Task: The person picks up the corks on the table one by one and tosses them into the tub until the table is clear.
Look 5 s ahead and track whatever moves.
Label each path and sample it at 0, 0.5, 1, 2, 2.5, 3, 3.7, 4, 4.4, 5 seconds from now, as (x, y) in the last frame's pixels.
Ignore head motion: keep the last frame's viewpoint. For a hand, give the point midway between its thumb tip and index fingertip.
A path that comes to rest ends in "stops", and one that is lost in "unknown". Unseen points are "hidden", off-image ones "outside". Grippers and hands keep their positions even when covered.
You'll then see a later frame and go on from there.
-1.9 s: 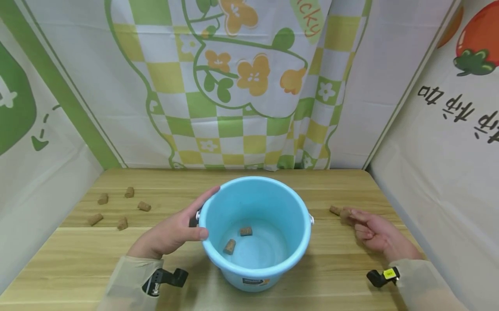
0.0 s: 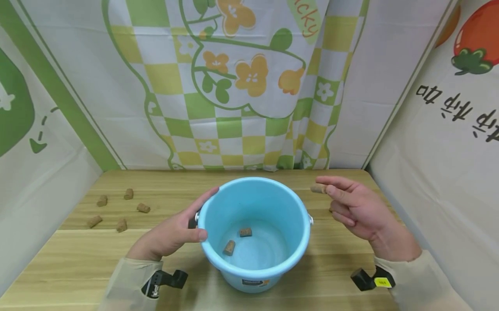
brown cork: (318, 188) (309, 194) (301, 198) (246, 260) stops
right hand: (314, 184) (302, 191) (294, 196) (301, 188) (317, 179) (328, 179) (339, 190) (337, 200) (334, 200) (325, 200)

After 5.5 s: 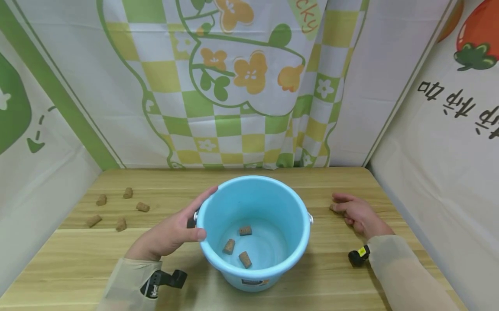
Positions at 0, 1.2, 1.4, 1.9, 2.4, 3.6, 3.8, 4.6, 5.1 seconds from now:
brown cork: (334, 207) (335, 207) (335, 206) (336, 205) (341, 201) (331, 184) (329, 181) (312, 180) (297, 193)
right hand: (324, 200) (327, 202) (327, 202) (328, 201) (332, 197) (322, 179) (320, 174) (304, 176) (290, 191)

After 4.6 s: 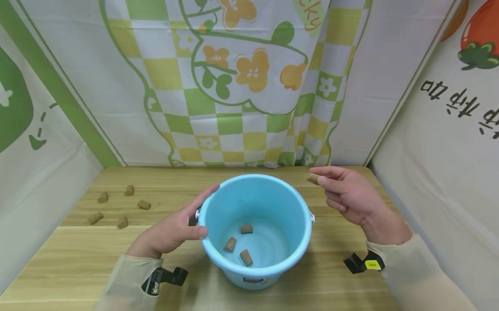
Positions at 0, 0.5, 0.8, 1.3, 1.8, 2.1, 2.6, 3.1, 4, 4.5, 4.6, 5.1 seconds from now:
brown cork: (313, 179) (299, 192) (293, 199) (230, 254) stops
right hand: (306, 175) (292, 190) (287, 196) (284, 195) (289, 188) (297, 179) (289, 195) (288, 205) (286, 210) stops

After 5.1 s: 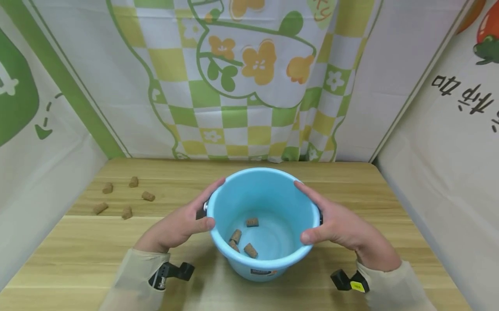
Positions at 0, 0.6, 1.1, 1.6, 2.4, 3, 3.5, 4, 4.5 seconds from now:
left hand: (214, 197) (168, 173) (142, 177) (113, 180) (119, 204) (123, 207) stops

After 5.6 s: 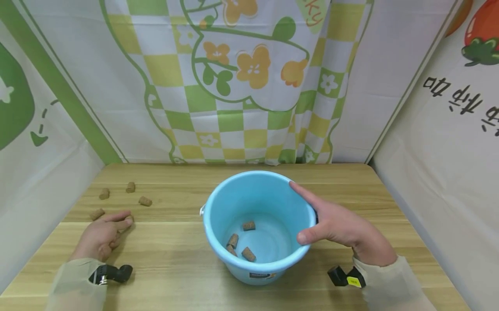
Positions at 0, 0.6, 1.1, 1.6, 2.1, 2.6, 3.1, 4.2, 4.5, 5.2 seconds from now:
brown cork: (129, 219) (129, 218) (146, 196) (162, 183) (180, 180) (200, 184) (214, 190) (226, 195) (279, 242) (279, 242)
left hand: (128, 214) (128, 212) (143, 191) (157, 180) (178, 178) (200, 182) (214, 189) (224, 195) (224, 190) (223, 188)

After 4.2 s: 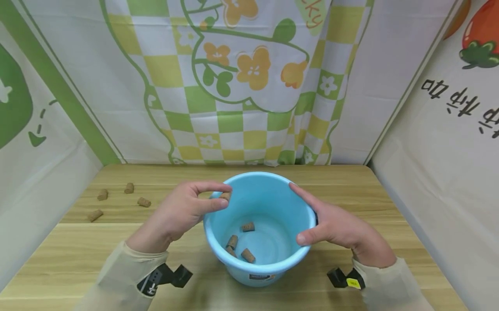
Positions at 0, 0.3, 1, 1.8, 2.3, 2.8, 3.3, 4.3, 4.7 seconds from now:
brown cork: (226, 196) (279, 243) stops
left hand: (224, 197) (224, 191) (223, 189) (223, 191) (196, 173) (170, 166) (154, 171) (86, 182) (80, 202)

